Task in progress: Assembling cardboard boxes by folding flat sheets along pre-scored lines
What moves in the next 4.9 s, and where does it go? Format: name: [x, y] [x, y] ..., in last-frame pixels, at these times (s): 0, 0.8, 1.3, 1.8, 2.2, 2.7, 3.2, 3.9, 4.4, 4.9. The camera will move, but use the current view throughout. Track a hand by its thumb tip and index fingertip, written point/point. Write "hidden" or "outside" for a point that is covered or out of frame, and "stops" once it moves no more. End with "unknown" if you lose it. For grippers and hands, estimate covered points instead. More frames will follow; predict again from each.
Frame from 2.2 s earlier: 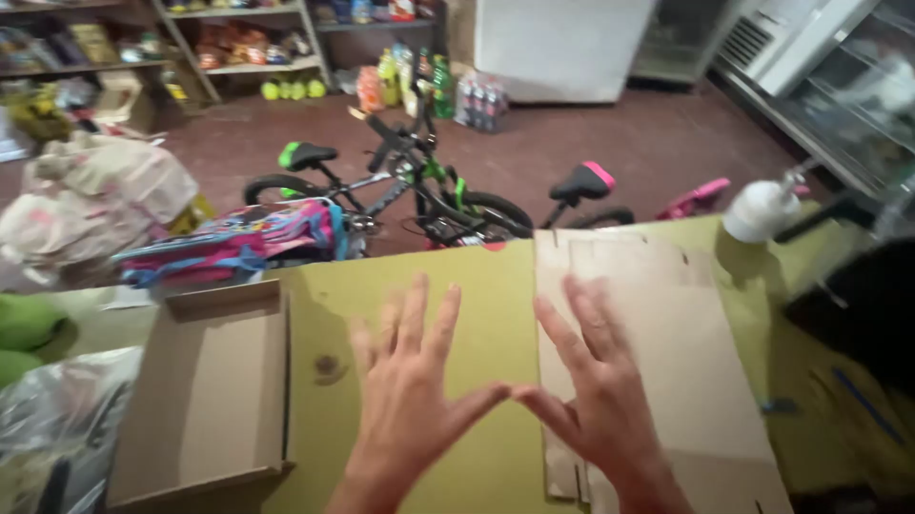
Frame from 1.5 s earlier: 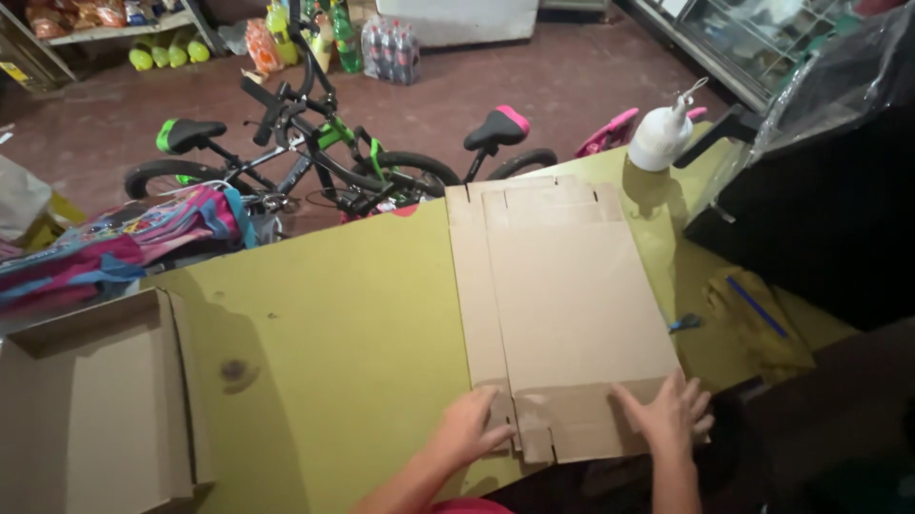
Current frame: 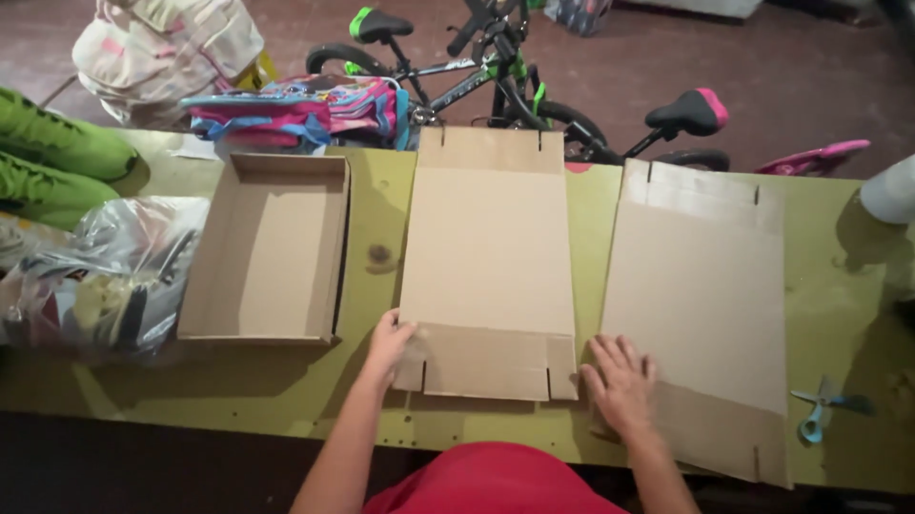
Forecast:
slotted cardboard sheet / box tray: [488, 261] [494, 276] [486, 246] [546, 267] [522, 276] [524, 264] [520, 259] [525, 276] stops
left hand: [415, 325]/[407, 311] [398, 312]/[392, 276] [386, 236]/[399, 197] [430, 225]/[430, 199] [475, 356]/[478, 337] [481, 310]/[476, 289] [465, 303]/[462, 268] [492, 343]/[479, 305] [502, 340]/[501, 332] [448, 354]/[447, 332]
right hand: [585, 365]/[591, 339] [554, 362]/[526, 329] [573, 328]/[538, 310] [564, 333]/[542, 322] [533, 337]/[521, 329] [508, 305]/[513, 293] [519, 294]/[527, 259] [514, 304]/[529, 298] [502, 277]/[497, 209] [502, 278]/[497, 211]

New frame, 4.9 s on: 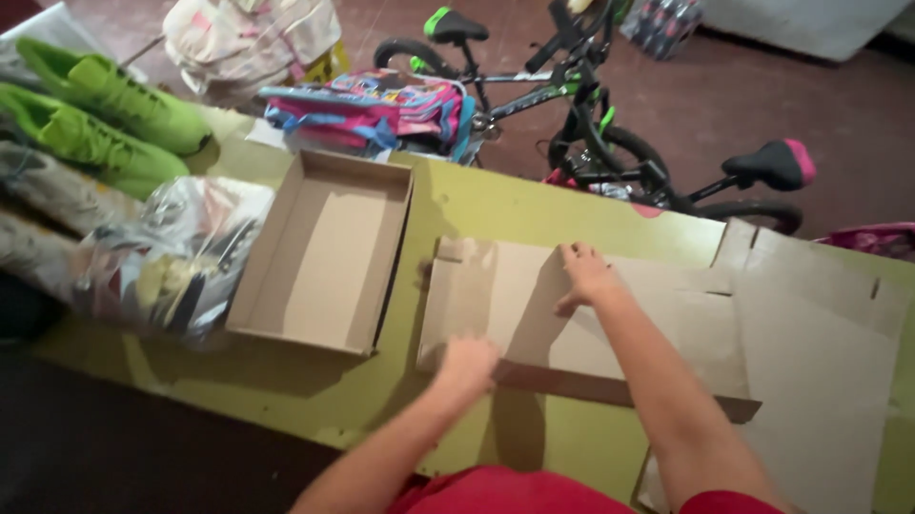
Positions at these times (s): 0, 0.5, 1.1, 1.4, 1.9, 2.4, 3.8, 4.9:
slotted cardboard sheet / box tray: [583, 326] [585, 325] [580, 340] [585, 341] [588, 347] [585, 357] [581, 310] [582, 291]
left hand: [488, 386]/[489, 362] [492, 354]/[491, 359] [549, 409]/[544, 348] [550, 408]/[548, 338] [557, 411]/[555, 337] [560, 413]/[550, 336] [533, 450]/[544, 394] [544, 327]/[531, 284]
right hand: [558, 319]/[563, 246] [561, 307]/[566, 242] [565, 300]/[568, 246] [565, 300]/[571, 252] [579, 277]/[574, 278] [565, 306]/[556, 280] [580, 473]/[583, 388] [573, 338]/[591, 293]

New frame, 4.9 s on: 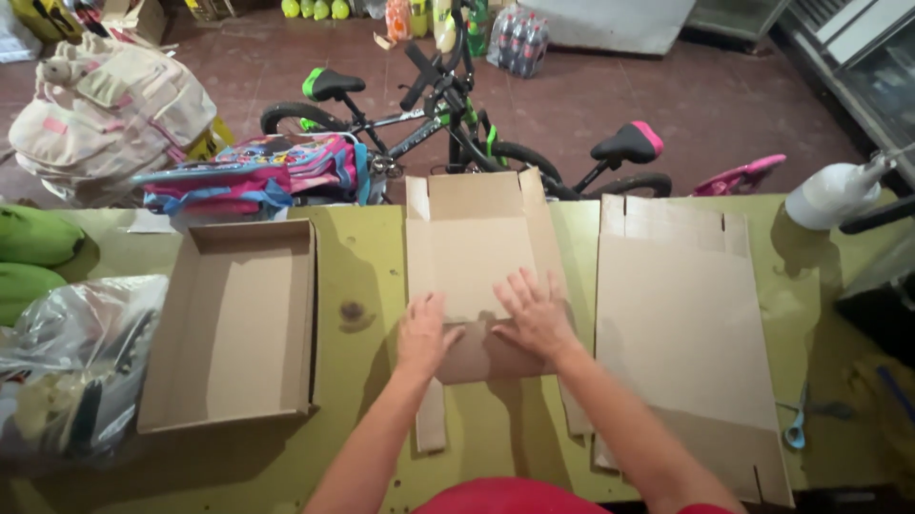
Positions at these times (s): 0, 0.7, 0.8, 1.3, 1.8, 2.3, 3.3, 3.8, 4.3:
slotted cardboard sheet / box tray: [486, 286] [486, 284] [486, 284] [474, 286] [477, 289] [477, 286] [458, 290] stops
left hand: [464, 330]/[441, 293] [485, 345]/[476, 314] [491, 363]/[477, 321] [443, 398]/[452, 392] [464, 428]/[472, 396] [460, 407]/[473, 388] [469, 413]/[472, 396] [461, 424]/[460, 395] [393, 407]/[386, 383]
right hand: [490, 331]/[492, 284] [484, 332]/[494, 301] [488, 339]/[497, 313] [574, 404]/[548, 380] [561, 396]/[551, 376] [559, 370]/[551, 363] [506, 362]/[513, 365] [496, 401]/[516, 344] [494, 400]/[515, 345]

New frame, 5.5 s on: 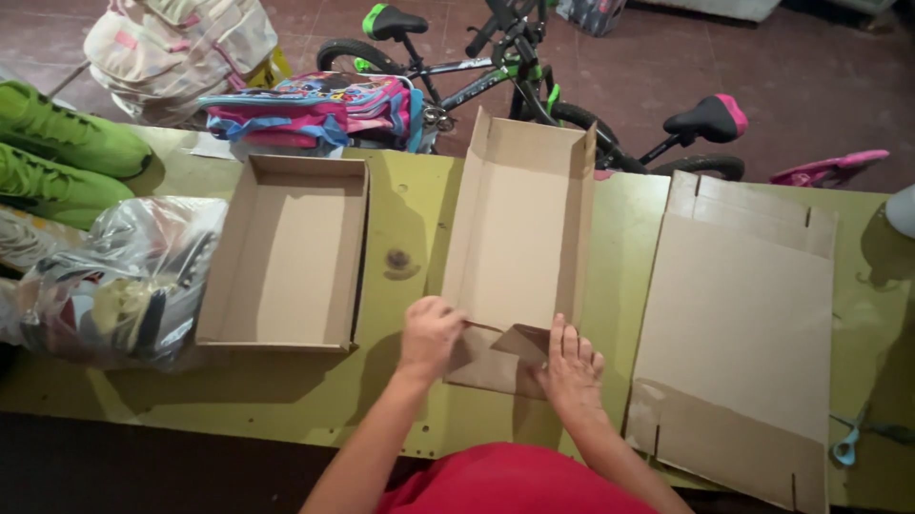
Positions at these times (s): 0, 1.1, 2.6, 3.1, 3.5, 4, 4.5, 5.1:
left hand: [468, 324]/[466, 323] [491, 328]/[491, 327] [526, 327]/[527, 328] [536, 309]/[518, 317] [525, 334]/[513, 314] [512, 335]/[520, 319] [508, 331]/[511, 327] [496, 335]/[494, 338]
right hand: [530, 370]/[560, 318] [536, 371]/[554, 319] [554, 355]/[538, 340] [546, 334]/[544, 323] [540, 326]/[532, 317] [536, 329]/[535, 316] [536, 348]/[536, 325] [541, 340]/[537, 347]

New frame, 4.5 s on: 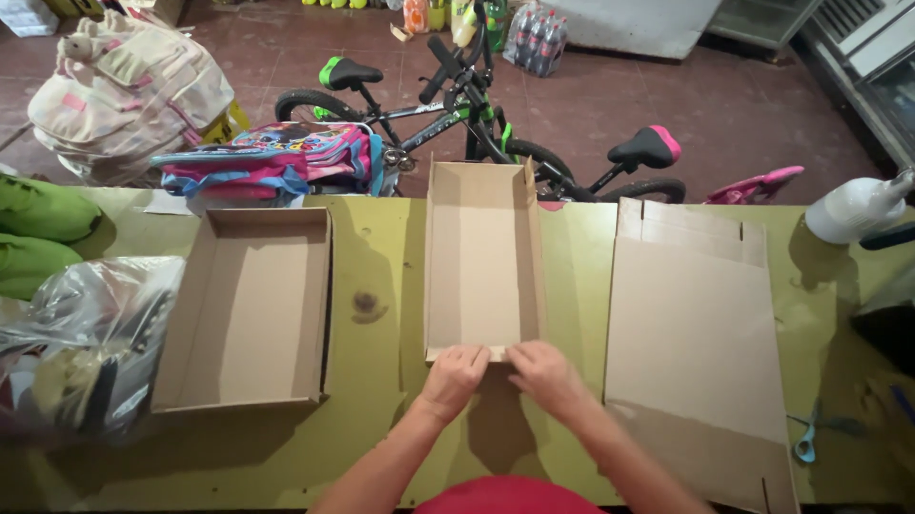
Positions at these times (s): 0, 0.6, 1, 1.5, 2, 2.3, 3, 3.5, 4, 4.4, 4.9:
slotted cardboard sheet / box tray: [485, 263] [485, 273] [484, 268] [486, 269] [502, 276] [503, 276] [520, 271] [512, 326] [516, 336] [507, 341] [487, 309]
left hand: [482, 359]/[484, 355] [471, 365]/[469, 368] [457, 360]/[456, 364] [447, 358]/[447, 364] [457, 336]/[458, 343] [454, 345]/[454, 341] [465, 376]/[450, 339] [416, 361]/[406, 341] [416, 255]/[410, 254] [502, 383]/[496, 358] [490, 399]/[464, 366]
right hand: [511, 373]/[508, 350] [515, 365]/[512, 372] [514, 361]/[509, 368] [532, 367]/[528, 370] [477, 379]/[485, 373] [475, 379]/[484, 368] [526, 373]/[530, 376] [483, 427]/[499, 390] [567, 445]/[566, 385] [558, 438]/[561, 390] [497, 424]/[507, 390]

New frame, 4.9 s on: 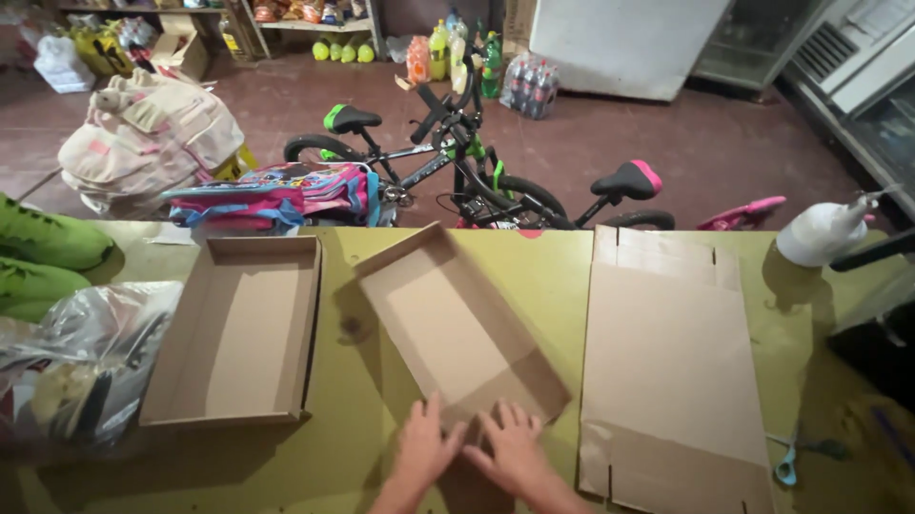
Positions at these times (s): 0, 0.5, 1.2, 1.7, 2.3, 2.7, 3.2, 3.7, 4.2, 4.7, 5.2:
slotted cardboard sheet / box tray: [460, 336] [454, 340] [451, 345] [458, 325] [456, 307] [456, 302] stops
left hand: [461, 424]/[437, 391] [402, 398]/[398, 362] [462, 469]/[475, 437] [477, 430]/[468, 382] [480, 413]/[467, 364] [481, 412]/[459, 359] [483, 410]/[450, 352] [478, 415]/[456, 355] [429, 385]/[441, 363] [395, 400]/[389, 399] [405, 385]/[402, 384]
right hand: [466, 449]/[479, 415] [477, 441]/[469, 431] [520, 435]/[510, 421] [523, 409]/[509, 395] [511, 388]/[508, 376] [504, 368]/[502, 360] [499, 359]/[497, 356] [491, 357]/[487, 359] [491, 363]/[483, 359] [470, 384]/[486, 357] [468, 385]/[486, 360]

